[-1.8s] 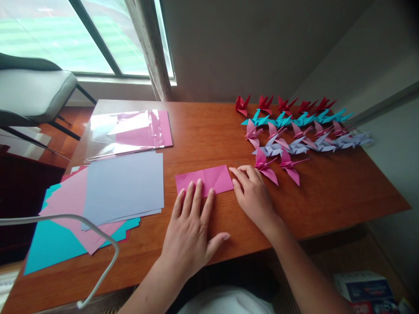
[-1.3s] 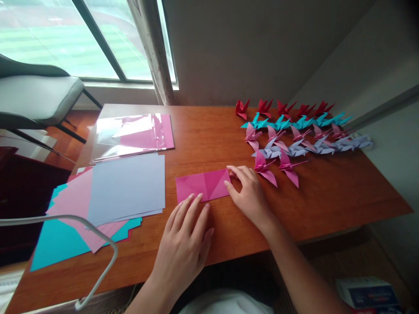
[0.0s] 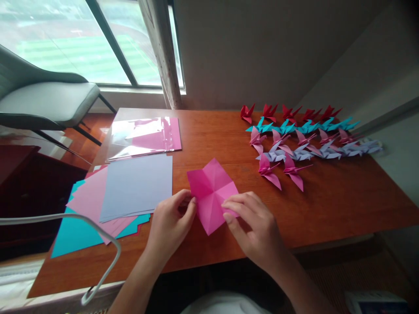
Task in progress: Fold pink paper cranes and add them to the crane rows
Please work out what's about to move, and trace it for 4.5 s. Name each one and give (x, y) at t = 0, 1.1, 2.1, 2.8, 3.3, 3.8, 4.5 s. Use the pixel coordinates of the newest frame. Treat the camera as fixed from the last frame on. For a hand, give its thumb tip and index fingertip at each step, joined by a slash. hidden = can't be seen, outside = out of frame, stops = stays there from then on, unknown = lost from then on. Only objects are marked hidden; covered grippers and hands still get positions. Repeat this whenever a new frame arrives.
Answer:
pink origami paper sheet: (213, 194) (219, 198) (219, 207) (221, 204) (221, 207) (220, 206) (219, 197)
left hand: (198, 199)/(197, 207) (193, 195)/(192, 184) (199, 200)/(202, 193) (211, 200)/(215, 194) (212, 202)/(217, 194) (208, 201)/(215, 198) (203, 191)/(201, 191)
right hand: (228, 216)/(221, 210) (243, 194)/(239, 194) (236, 200)/(231, 191) (232, 200)/(225, 195) (231, 203)/(223, 195) (233, 201)/(225, 198) (241, 186)/(240, 190)

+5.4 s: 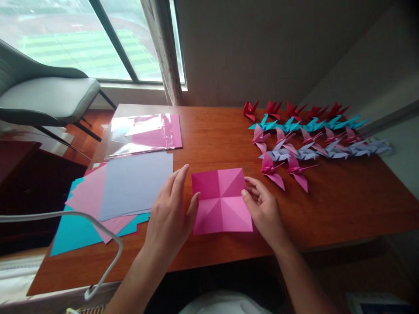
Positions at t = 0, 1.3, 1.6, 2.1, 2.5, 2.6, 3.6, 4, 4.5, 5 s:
left hand: (197, 194)/(190, 168) (215, 192)/(211, 176) (216, 191)/(208, 166) (217, 189)/(210, 164) (213, 186)/(210, 165) (213, 185)/(210, 164) (212, 185)/(211, 163) (212, 185)/(210, 163) (212, 185)/(210, 163) (210, 198)/(215, 186)
right hand: (242, 190)/(241, 181) (241, 188)/(238, 183) (240, 189)/(233, 181) (237, 196)/(229, 184) (238, 197)/(230, 185) (238, 197)/(229, 186) (232, 204)/(219, 198) stops

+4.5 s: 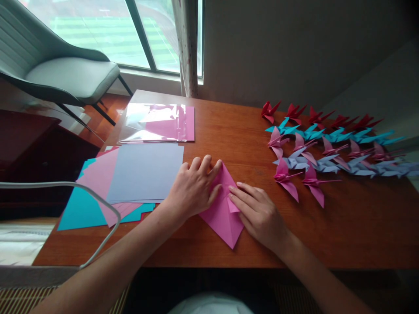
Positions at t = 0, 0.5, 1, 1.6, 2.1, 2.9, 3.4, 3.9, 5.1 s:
left hand: (221, 184)/(221, 161) (217, 197)/(223, 185) (218, 203)/(226, 189) (217, 202)/(225, 192) (217, 203)/(226, 192) (216, 202)/(224, 192) (217, 202)/(228, 188) (216, 202)/(226, 189) (213, 184)/(207, 165)
right hand: (239, 207)/(227, 197) (240, 206)/(227, 196) (240, 206)/(227, 195) (233, 179)/(232, 179) (233, 179)/(233, 182) (223, 154)/(228, 159) (236, 181)/(240, 184) (221, 155)/(227, 158) (231, 187)/(228, 177)

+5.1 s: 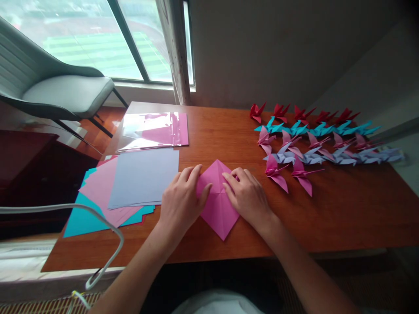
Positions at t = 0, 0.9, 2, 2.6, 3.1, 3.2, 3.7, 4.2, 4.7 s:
left hand: (208, 183)/(201, 166) (201, 190)/(204, 172) (231, 218)/(222, 180) unknown
right hand: (225, 185)/(222, 176) (221, 186)/(217, 172) (223, 181)/(217, 164) (224, 181)/(218, 165) (224, 181)/(218, 165) (224, 182)/(218, 165) (223, 179)/(218, 163) stops

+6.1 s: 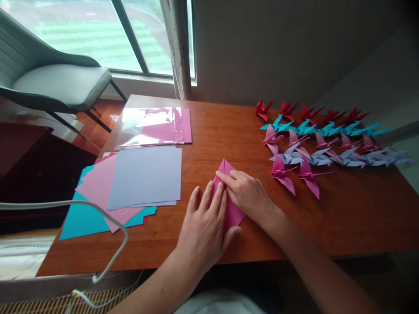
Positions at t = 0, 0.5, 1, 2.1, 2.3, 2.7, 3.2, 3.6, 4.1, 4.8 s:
pink origami paper sheet: (230, 202) (229, 204) (229, 204) (226, 199) (223, 206) (222, 207) (222, 202) stops
left hand: (240, 224)/(228, 188) (240, 227)/(227, 190) (238, 225)/(228, 189) (203, 198)/(218, 177) (201, 189)/(212, 176) (213, 178)/(213, 166) (209, 178)/(212, 172) (201, 175)/(199, 165) (214, 191)/(218, 183) (213, 191)/(219, 178)
right hand: (225, 185)/(216, 173) (227, 189)/(214, 179) (228, 187)/(215, 175) (241, 174)/(238, 159) (244, 178)/(246, 160) (253, 174)/(253, 173) (249, 176)/(247, 174) (248, 176)/(244, 178) (248, 179)/(244, 178) (240, 186)/(242, 184)

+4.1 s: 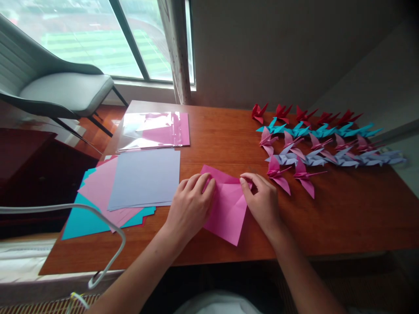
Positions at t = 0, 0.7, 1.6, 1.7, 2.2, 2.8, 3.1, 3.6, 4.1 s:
left hand: (211, 192)/(215, 184) (210, 191)/(216, 179) (218, 185)/(214, 164) (219, 185)/(214, 164) (219, 185)/(214, 163) (219, 185)/(214, 163) (217, 186)/(212, 166) (223, 203)/(223, 186) (223, 202)/(223, 194)
right hand: (244, 179)/(240, 178) (237, 187)/(238, 184) (239, 196)/(230, 186) (240, 197)/(228, 187) (239, 202)/(226, 192) (234, 204)/(223, 195) stops

